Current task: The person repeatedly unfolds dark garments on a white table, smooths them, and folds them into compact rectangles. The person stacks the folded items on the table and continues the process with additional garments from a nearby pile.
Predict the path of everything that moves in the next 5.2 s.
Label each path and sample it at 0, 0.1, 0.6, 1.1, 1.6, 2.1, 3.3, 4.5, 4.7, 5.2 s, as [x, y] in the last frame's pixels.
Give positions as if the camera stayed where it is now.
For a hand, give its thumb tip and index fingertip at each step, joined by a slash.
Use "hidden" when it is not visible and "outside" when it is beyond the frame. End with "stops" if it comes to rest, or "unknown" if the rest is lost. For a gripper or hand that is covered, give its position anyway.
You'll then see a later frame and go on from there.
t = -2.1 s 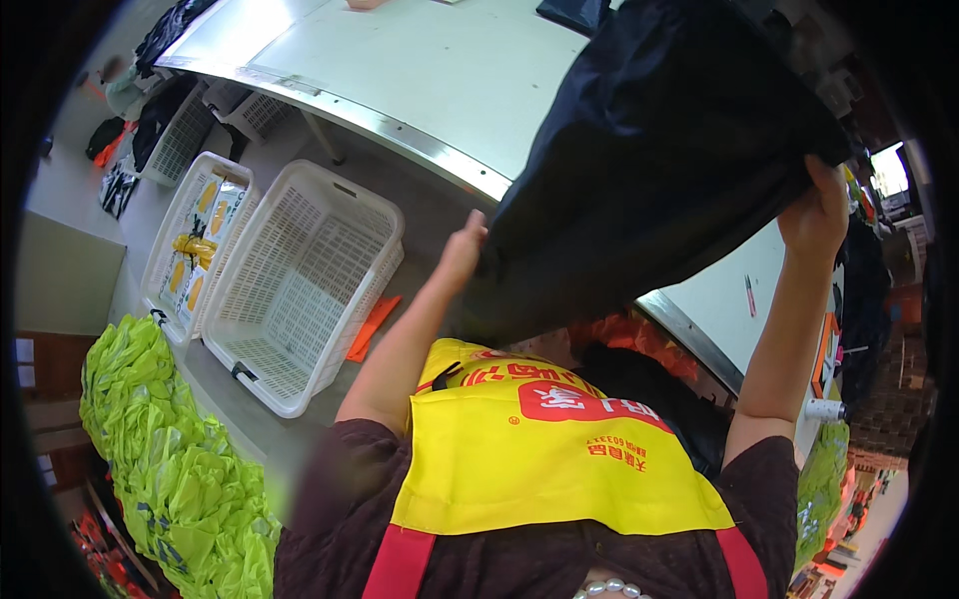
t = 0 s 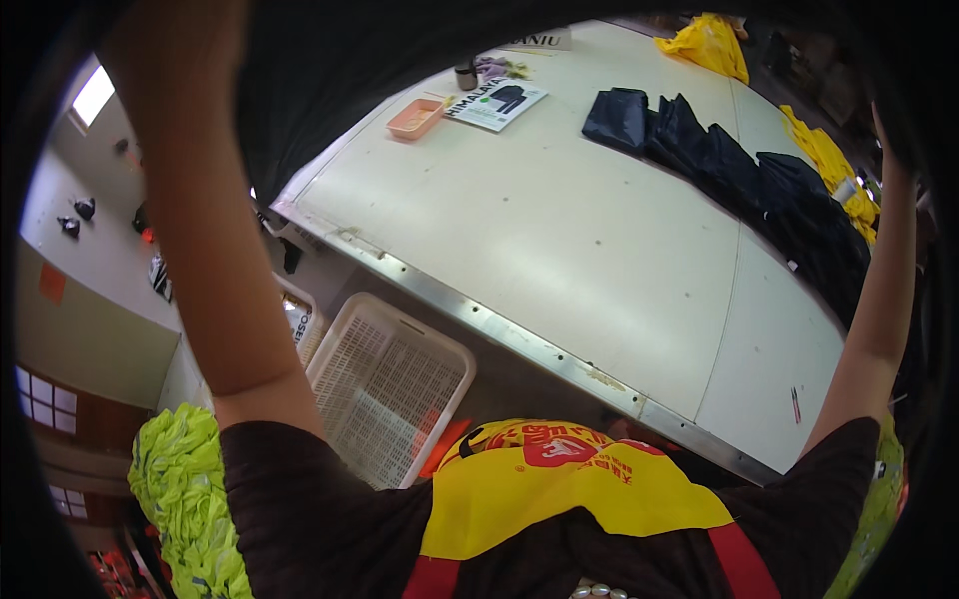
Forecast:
dark navy rain pants: [375, 45] [759, 77] [607, 271] [609, 285] [623, 267] [604, 257] [605, 272] [609, 278] [617, 276] [654, 288]
left hand: outside [574, 105]/[546, 75] [652, 386]/[658, 380] [444, 244]/[421, 243] [635, 303]/[639, 289] [459, 201]/[442, 197] [449, 193]/[450, 203] [444, 220]/[441, 201] [466, 215]/[461, 194] [544, 284]/[557, 255]

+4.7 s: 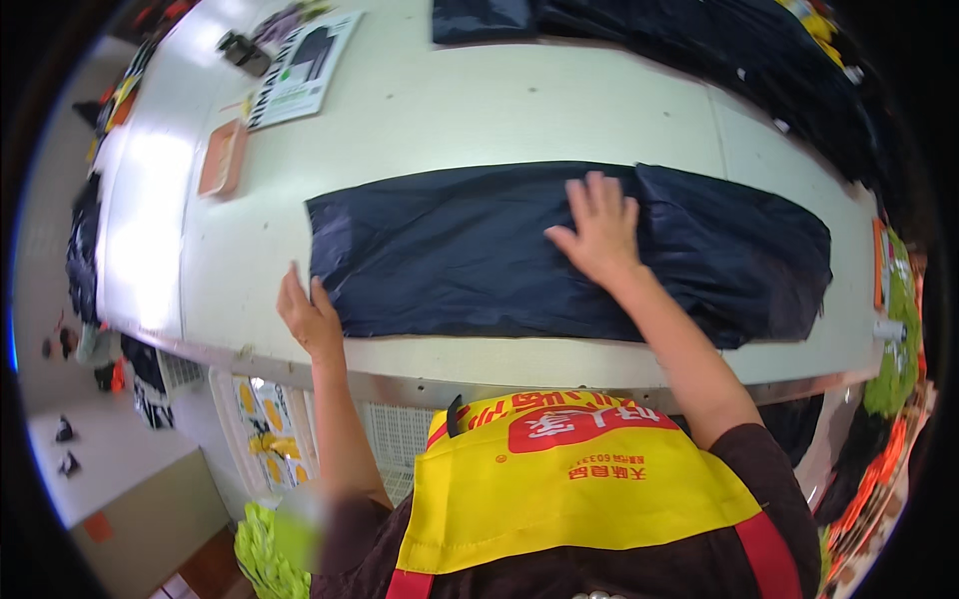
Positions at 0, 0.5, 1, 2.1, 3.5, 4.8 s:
dark navy rain pants: [562, 252] [613, 245] [608, 264] [589, 206] [635, 244] [635, 244]
red thread snips: [821, 297] [821, 297] [821, 297] [821, 297] [741, 363] [821, 318]
loose dark thread: hidden [675, 358] [675, 358] [675, 358] [700, 348] hidden
left hand: [328, 285]/[302, 265] [472, 312]/[468, 268] [485, 314]/[484, 278] [305, 293]/[315, 278] [674, 345]/[675, 346] [496, 452]/[493, 454]
right hand: [549, 237]/[568, 186] [771, 304]/[783, 309] [855, 279]/[853, 281] [708, 367]/[701, 366] [742, 353]/[731, 371] [819, 318]/[815, 318]

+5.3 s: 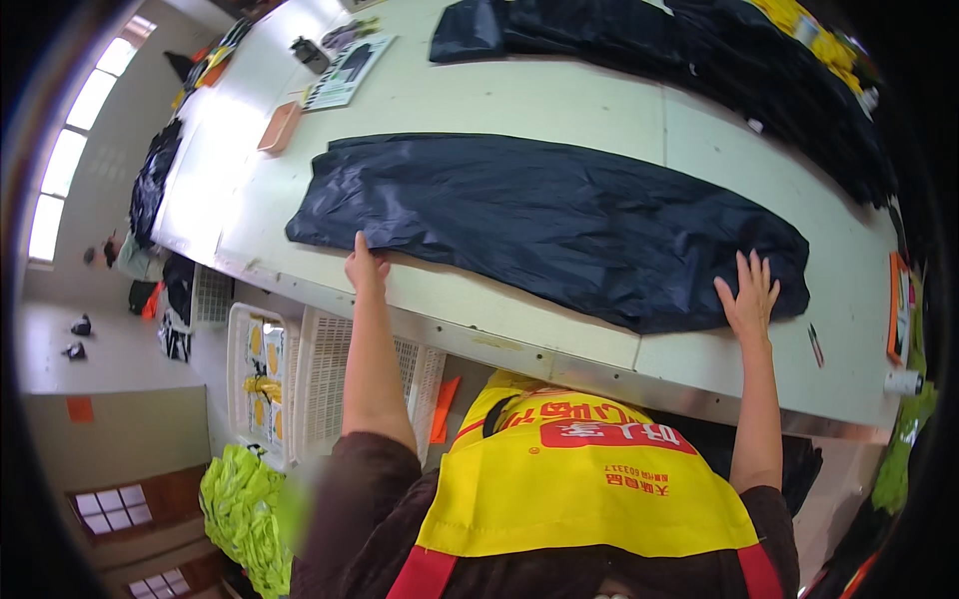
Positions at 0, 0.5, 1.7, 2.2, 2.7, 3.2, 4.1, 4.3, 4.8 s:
dark navy rain pants: [547, 222] [537, 222] [560, 217] [552, 243] [550, 252] [566, 255] [616, 246] [625, 244] [638, 254]
left hand: [361, 235]/[367, 247] [308, 208]/[312, 201] [320, 236]/[328, 219] [319, 196]/[319, 182] [325, 192]/[317, 179] [335, 222]/[341, 227] [672, 293]/[712, 269] [685, 309]/[715, 277] [551, 238]/[553, 206]
right hand: [726, 286]/[745, 259] [729, 299]/[745, 272] [755, 326]/[748, 298] [760, 286]/[772, 263] [754, 272]/[773, 259] [583, 241]/[600, 208] [475, 333]/[481, 293] [494, 343]/[498, 319] [698, 260]/[718, 237]

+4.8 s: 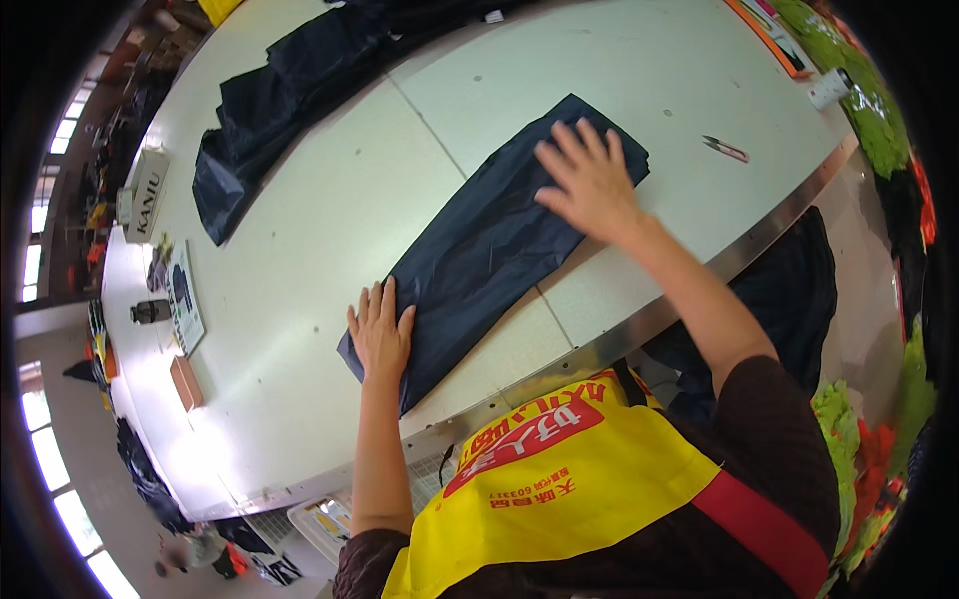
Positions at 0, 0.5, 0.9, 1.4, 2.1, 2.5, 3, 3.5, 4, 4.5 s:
dark navy rain pants: [487, 247] [467, 261] [458, 264] [485, 241] [412, 295] [294, 177] [319, 39] hidden hidden hidden
left hand: [411, 307]/[388, 279] [373, 367]/[353, 365] [352, 269]/[362, 255] [508, 280]/[492, 239] [423, 313]/[379, 281] [328, 334]/[298, 340] [342, 331]/[316, 331] [332, 328]/[313, 326] [433, 361]/[405, 344] [609, 377]/[612, 354]
right hand: [539, 202]/[538, 162] [471, 254]/[461, 216] [452, 287]/[430, 286] [528, 278]/[527, 283] [480, 280]/[482, 283] [351, 144]/[337, 148] [347, 65]/[345, 92] [584, 401]/[581, 409] [747, 427]/[746, 431] [803, 404]/[787, 436]

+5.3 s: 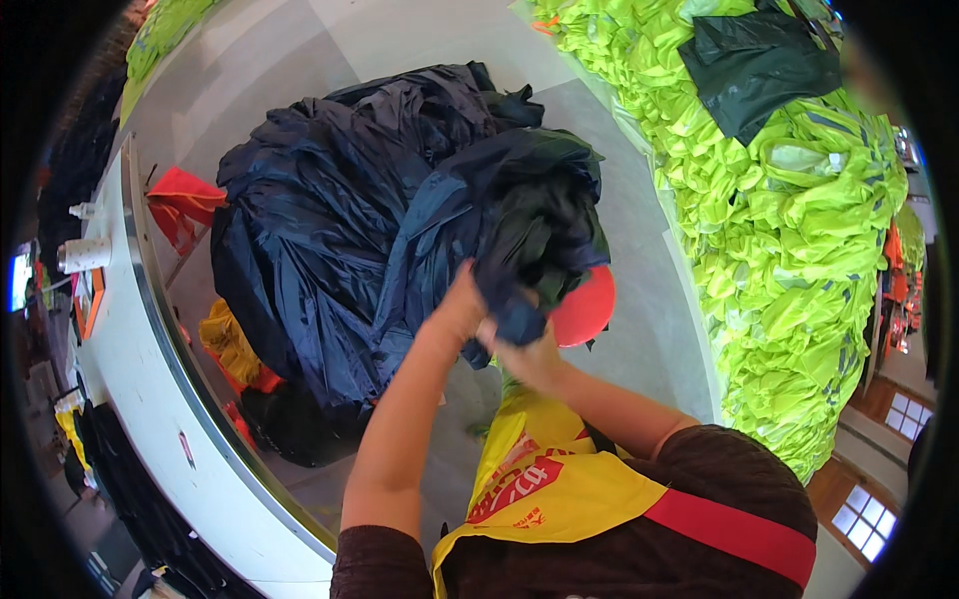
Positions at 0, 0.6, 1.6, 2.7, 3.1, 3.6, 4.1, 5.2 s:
dark navy rain pants: [524, 240] [424, 435] outside outside outside outside outside outside
left hand: [508, 314]/[501, 247] [386, 541]/[365, 533] outside outside outside outside outside outside/[396, 578]
right hand: [486, 331]/[496, 294] [493, 293]/[468, 311] outside outside outside outside outside unknown

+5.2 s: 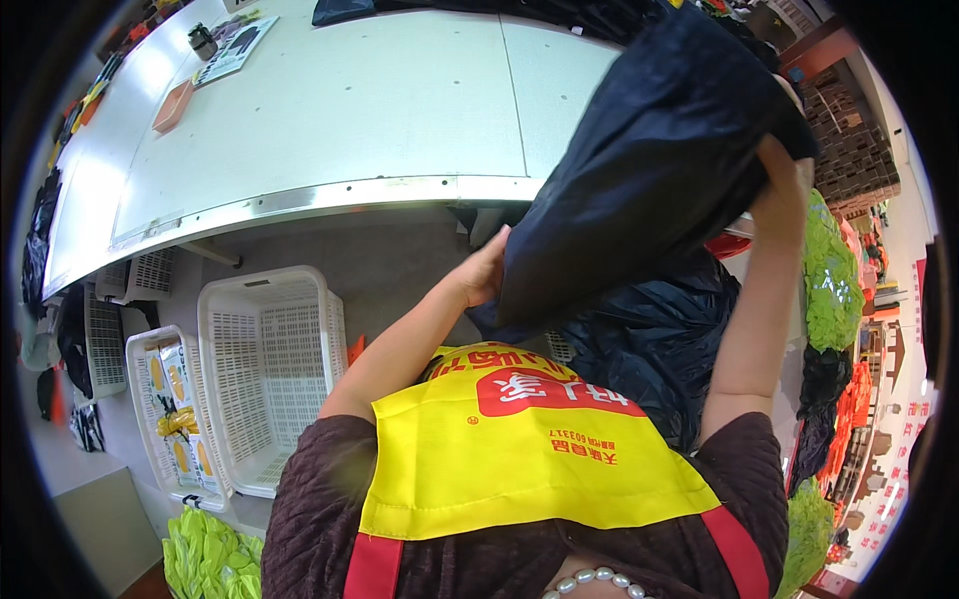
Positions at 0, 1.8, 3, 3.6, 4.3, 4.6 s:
dark navy rain pants: [637, 172] [188, 0] [391, 110] [358, 102] [412, 53] [417, 115]

